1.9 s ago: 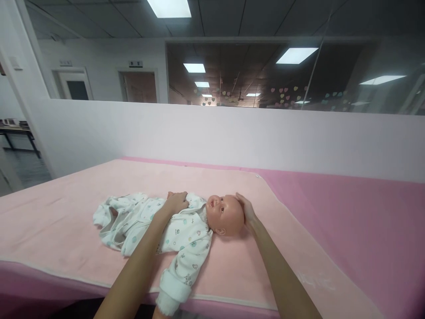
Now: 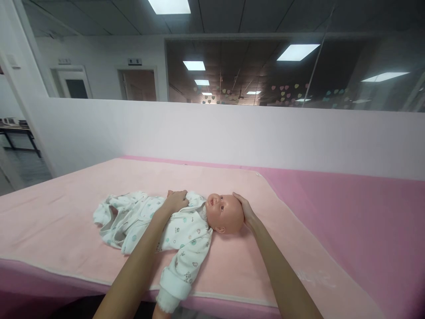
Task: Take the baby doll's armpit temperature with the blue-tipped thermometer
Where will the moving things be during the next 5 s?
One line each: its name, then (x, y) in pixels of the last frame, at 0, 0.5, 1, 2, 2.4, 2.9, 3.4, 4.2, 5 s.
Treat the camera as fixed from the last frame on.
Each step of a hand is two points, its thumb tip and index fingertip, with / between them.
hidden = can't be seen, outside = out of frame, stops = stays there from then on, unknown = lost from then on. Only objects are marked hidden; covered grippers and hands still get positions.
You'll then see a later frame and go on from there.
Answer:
blue-tipped thermometer: hidden hidden hidden hidden hidden (208, 177) (194, 185) (187, 189) (199, 171)
left hand: (185, 199)/(187, 199) (186, 199)/(187, 199) (183, 187)/(187, 182) (186, 187)/(186, 186) (187, 189)/(188, 185) (191, 200)/(196, 192) (179, 183)/(183, 184) (174, 184)/(176, 183) (188, 193)/(190, 182)
right hand: (232, 193)/(224, 198) (232, 193)/(224, 198) (233, 192)/(226, 199) (196, 194)/(193, 197) (199, 195)/(195, 198) (225, 172)/(227, 180) (206, 186)/(207, 190) (201, 191)/(203, 194) (217, 173)/(216, 179)

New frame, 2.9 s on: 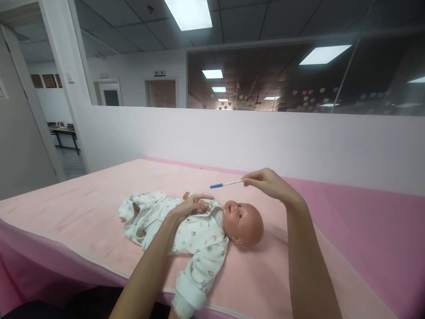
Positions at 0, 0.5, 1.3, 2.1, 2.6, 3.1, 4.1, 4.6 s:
blue-tipped thermometer: (227, 183) (211, 190) (205, 194) (219, 176) (254, 265) (253, 255) stops
left hand: (208, 205)/(213, 198) (197, 187)/(200, 188) (192, 188)/(194, 187) (205, 198)/(207, 187) (209, 209)/(215, 210) (206, 207)/(211, 206) (209, 210)/(213, 208) (208, 217)/(214, 209)
right hand: (245, 179)/(247, 188) (225, 192)/(225, 196) (220, 197)/(220, 201) (238, 181)/(235, 186) (276, 271)/(272, 279) (210, 220)/(203, 216) (213, 215)/(206, 210) (213, 216)/(205, 211)

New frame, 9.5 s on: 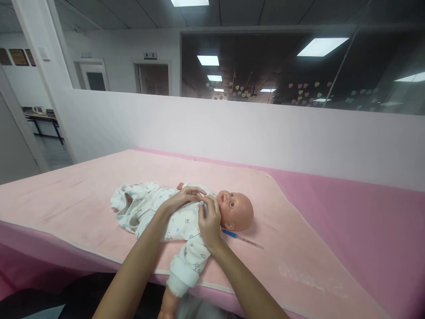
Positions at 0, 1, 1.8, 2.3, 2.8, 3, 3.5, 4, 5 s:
right hand: (203, 204)/(199, 197) (203, 205)/(198, 198) (205, 207)/(198, 200) (204, 206)/(198, 199) (196, 208)/(189, 199) (187, 206)/(183, 200) (191, 208)/(184, 208) (191, 210)/(185, 209) (192, 208)/(191, 210)

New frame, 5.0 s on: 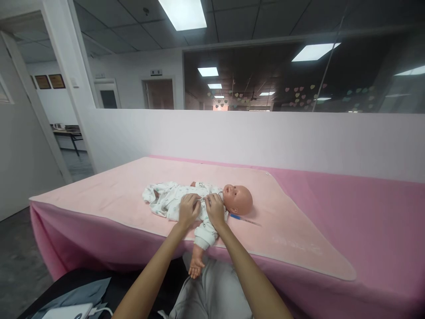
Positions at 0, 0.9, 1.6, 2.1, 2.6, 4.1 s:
left hand: (199, 201)/(201, 199) (195, 199)/(199, 199) (182, 199)/(187, 196) stops
right hand: (206, 197)/(204, 199) (203, 200)/(205, 198) (206, 198)/(205, 198) (189, 198)/(187, 199) (191, 199)/(190, 201) (191, 197)/(190, 200)

